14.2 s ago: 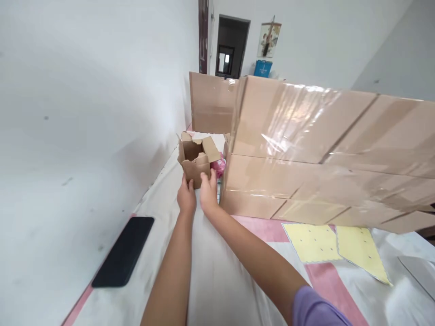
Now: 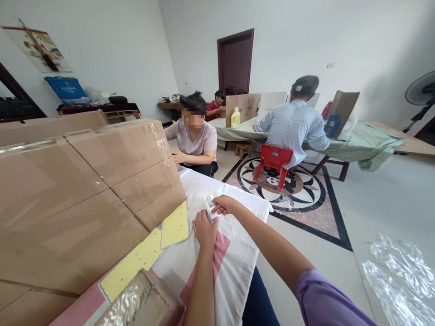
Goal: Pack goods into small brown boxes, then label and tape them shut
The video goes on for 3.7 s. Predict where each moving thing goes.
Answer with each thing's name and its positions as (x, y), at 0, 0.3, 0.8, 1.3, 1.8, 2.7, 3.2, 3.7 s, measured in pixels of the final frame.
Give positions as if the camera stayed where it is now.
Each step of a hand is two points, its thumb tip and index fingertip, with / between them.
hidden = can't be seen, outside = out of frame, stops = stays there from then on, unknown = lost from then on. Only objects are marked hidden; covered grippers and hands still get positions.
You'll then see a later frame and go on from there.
right hand: (209, 202)/(210, 206) (210, 203)/(211, 206) (210, 202)/(211, 206) (212, 204)/(212, 210) (216, 212)/(217, 216) (217, 215)/(216, 220) (219, 207)/(218, 217) (211, 210)/(210, 215)

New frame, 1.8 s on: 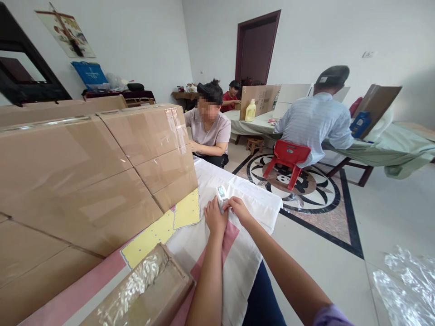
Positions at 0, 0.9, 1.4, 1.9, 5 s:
right hand: (228, 202)/(229, 205) (229, 205)/(227, 209) (231, 198)/(230, 207) (223, 200)/(221, 204) outside

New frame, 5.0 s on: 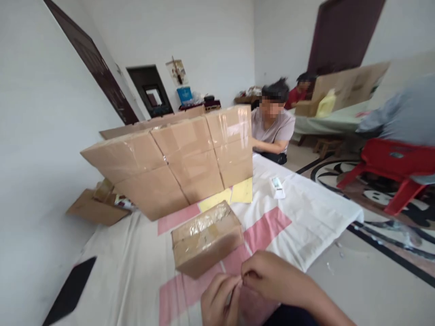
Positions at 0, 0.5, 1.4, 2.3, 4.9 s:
small brown cardboard box: (207, 239) (204, 239) (201, 242) (204, 236) (262, 157)
right hand: (249, 284)/(253, 297) (228, 227)/(222, 219) (228, 221)/(224, 223) (228, 222)/(225, 223) (201, 217)/(198, 216)

